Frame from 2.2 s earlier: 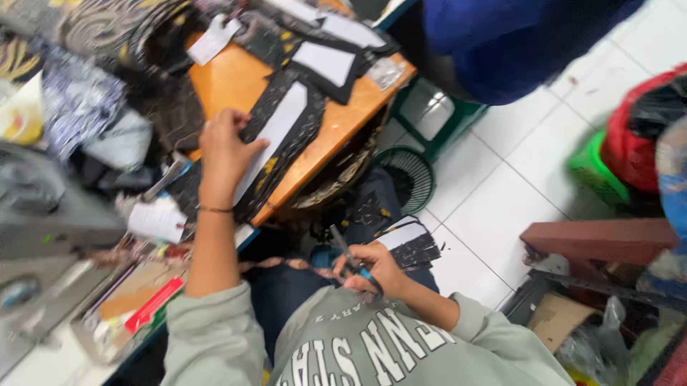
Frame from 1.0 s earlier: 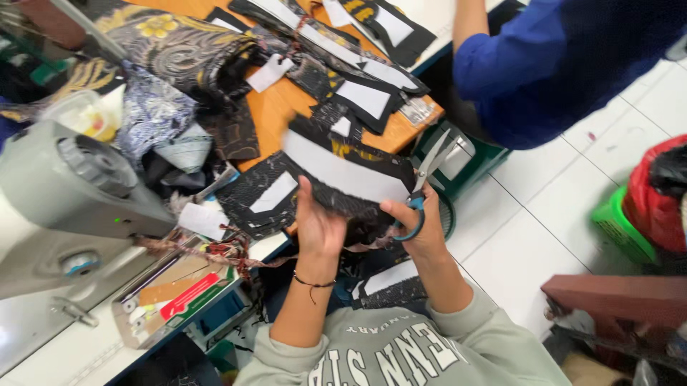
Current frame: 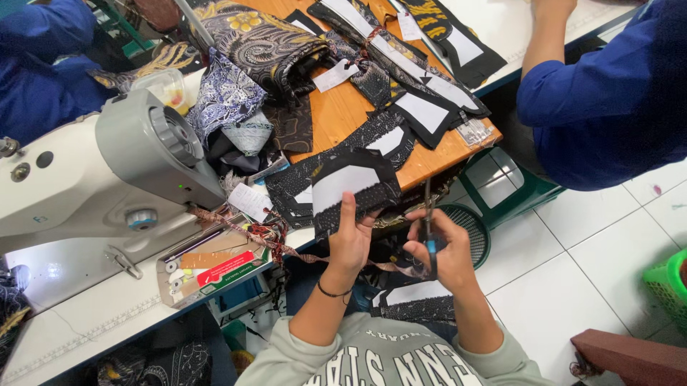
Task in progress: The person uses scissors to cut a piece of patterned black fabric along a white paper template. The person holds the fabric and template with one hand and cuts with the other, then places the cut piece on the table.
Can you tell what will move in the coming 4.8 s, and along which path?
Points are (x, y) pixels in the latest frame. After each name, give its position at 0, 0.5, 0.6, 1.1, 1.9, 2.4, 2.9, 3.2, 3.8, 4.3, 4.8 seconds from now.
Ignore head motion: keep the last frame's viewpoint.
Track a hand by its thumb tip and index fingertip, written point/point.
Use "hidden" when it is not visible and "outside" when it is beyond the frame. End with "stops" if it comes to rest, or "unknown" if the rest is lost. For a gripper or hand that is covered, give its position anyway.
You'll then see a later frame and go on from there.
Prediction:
blue-handled scissors: (429, 231) (413, 246) (412, 241) (416, 242) (416, 239) (416, 238) (420, 235) (422, 233) (437, 243) stops
black patterned fabric strip with white template: (349, 188) (349, 199) (351, 202) (355, 205) (356, 207) (358, 212) (362, 215) (363, 217) (366, 196) stops
left hand: (346, 196)/(366, 184) (355, 205)/(367, 193) (359, 208)/(374, 196) (364, 210)/(381, 199) (367, 211)/(388, 203) (372, 217)/(396, 213) (378, 221)/(395, 218) (381, 223)/(395, 221) (379, 211)/(387, 200) (384, 217)/(394, 213) (385, 218)/(393, 215)
right hand: (401, 245)/(410, 217) (390, 262)/(396, 237) (391, 260)/(397, 235) (392, 255)/(401, 234) (392, 251)/(404, 233) (394, 250)/(404, 230) (396, 246)/(407, 227) (398, 240)/(408, 224) (423, 265)/(422, 242) stops

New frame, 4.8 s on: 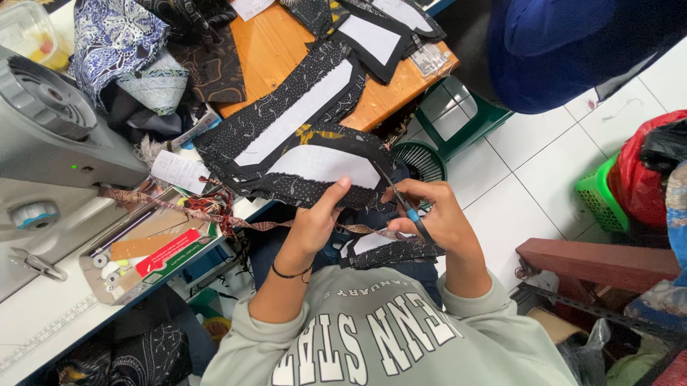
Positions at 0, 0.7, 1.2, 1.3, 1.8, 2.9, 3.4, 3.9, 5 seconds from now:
black patterned fabric strip with white template: (320, 164) (319, 167) (321, 170) (321, 170) (311, 164) (333, 157) (334, 158) (333, 156) (324, 143)
left hand: (342, 183)/(351, 179) (345, 185)/(355, 178) (350, 190)/(360, 187) (351, 189)/(361, 182) (336, 176)/(337, 150) (349, 168)/(356, 149) (348, 169)/(357, 149) (348, 171)/(353, 153) (342, 176)/(343, 164)
right hand: (387, 231)/(389, 202) (384, 224)/(393, 202) (383, 221)/(392, 201) (382, 221)/(393, 200) (385, 224)/(394, 197) (403, 239)/(401, 210) (402, 238)/(401, 210) (398, 231)/(402, 207) (394, 230)/(402, 198)

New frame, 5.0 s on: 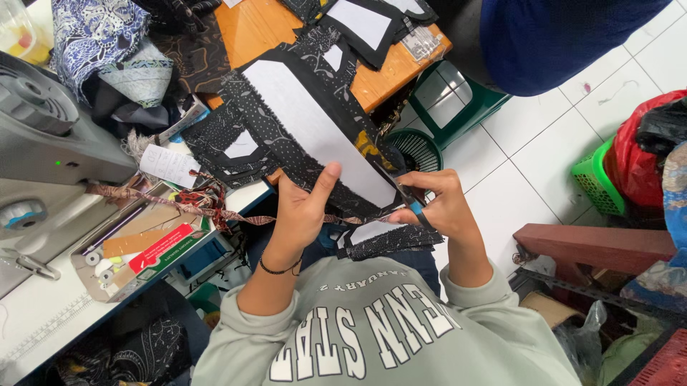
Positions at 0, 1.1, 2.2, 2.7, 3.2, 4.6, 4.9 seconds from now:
blue-handled scissors: (409, 199) (402, 195) (400, 190) (397, 192) (396, 189) (395, 182) (395, 182)
black patterned fabric strip with white template: (315, 134) (334, 145) (334, 139) (335, 138) (335, 139) (354, 151) (354, 152)
left hand: (334, 168)/(335, 155) (321, 156)/(327, 142) (345, 172)/(352, 182) (338, 158)/(343, 154) (342, 163)/(348, 164) (349, 156)/(352, 146) (353, 160)/(358, 151)
right hand: (388, 222)/(397, 189) (379, 214)/(390, 185) (376, 208)/(391, 175) (373, 207)/(387, 180) (372, 206)/(386, 177) (370, 198)/(385, 172) (370, 197)/(384, 170)

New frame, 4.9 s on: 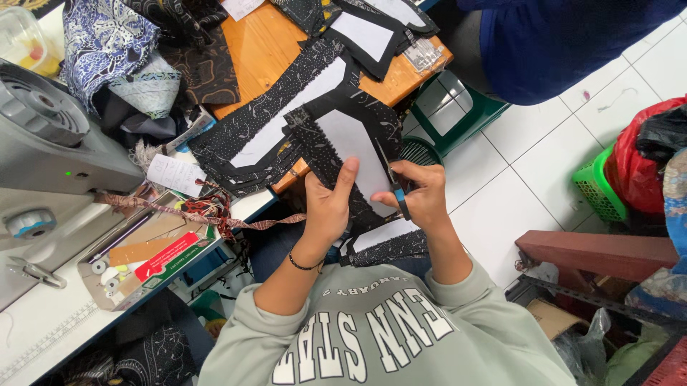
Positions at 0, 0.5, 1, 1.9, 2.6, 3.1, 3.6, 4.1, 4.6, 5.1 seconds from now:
blue-handled scissors: (395, 186) (395, 183) (397, 180) (401, 176) (410, 190) stops
black patterned fabric strip with white template: (354, 157) (360, 162) (364, 166) (369, 169) (366, 174) (368, 177) stops
left hand: (354, 164)/(359, 156) (351, 158)/(355, 147) (359, 162)/(365, 164) (364, 166)/(372, 169) (353, 161)/(368, 166) (357, 165)/(370, 173) stops
right hand: (370, 200)/(384, 174) (371, 198)/(385, 174) (372, 196)/(387, 172) (374, 186)/(388, 169) (396, 215)/(394, 189) (394, 212)/(394, 187) (394, 215)/(395, 187) (393, 213)/(394, 186) (390, 209)/(396, 187) (385, 203)/(395, 186)

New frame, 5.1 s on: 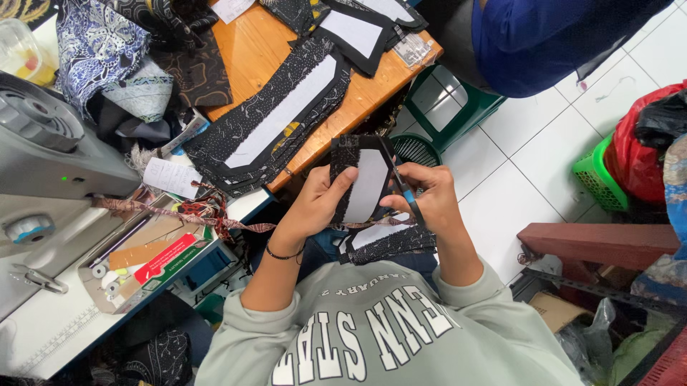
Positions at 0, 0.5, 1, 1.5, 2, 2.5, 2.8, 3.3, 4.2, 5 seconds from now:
blue-handled scissors: (404, 187) (422, 168) (467, 145) (397, 189) (387, 188) (388, 184) (388, 184) (391, 182) (412, 239) (354, 280)
black patterned fabric strip with white template: (363, 182) (368, 185) (301, 143) (323, 154) (324, 160) (324, 165) (319, 170) (321, 179) (349, 140) (389, 223)
left hand: (352, 172)/(365, 178) (364, 171)/(360, 184) (350, 185)/(354, 143) (318, 148)/(327, 111) (322, 147)/(330, 113) (325, 151)/(334, 118) (325, 157)/(335, 129) (333, 161)/(342, 129) (389, 161)/(371, 109) (370, 244)/(360, 229)
right hand: (380, 203)/(390, 185) (396, 185)/(398, 159) (423, 157)/(439, 132) (371, 203)/(377, 173) (363, 204)/(367, 179) (365, 199)/(370, 178) (364, 199)/(371, 181) (366, 197)/(372, 175) (390, 257)/(386, 233) (342, 303)/(338, 283)

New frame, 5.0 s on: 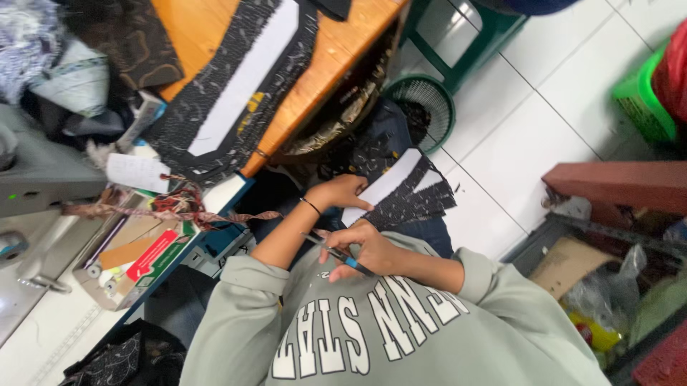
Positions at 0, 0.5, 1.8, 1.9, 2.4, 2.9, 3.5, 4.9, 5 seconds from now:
blue-handled scissors: (343, 257) (364, 242) (425, 119) (432, 110) (389, 137) (359, 175) (363, 169) (371, 160) (371, 161)
black patterned fabric strip with white template: (388, 190) (355, 223) stops
black patterned fabric strip with white template: (243, 79) (243, 79) (303, 57) (284, 69) (288, 115) (271, 123) (278, 138) (291, 153) (291, 153)
left hand: (370, 210)/(360, 193) (296, 123)/(297, 109) (269, 94)/(217, 53) (245, 121)/(225, 85) (272, 124)/(293, 99) (260, 131)/(276, 97) (273, 135)/(302, 108) (300, 149)/(325, 133) (302, 147)/(328, 134)
right hand: (331, 282)/(327, 261) (349, 264)/(342, 241) (369, 128)/(396, 88) (378, 129)/(398, 78) (353, 161)/(362, 111) (332, 200)/(337, 161) (336, 191)/(344, 160) (343, 184)/(365, 155) (343, 181)/(362, 154)

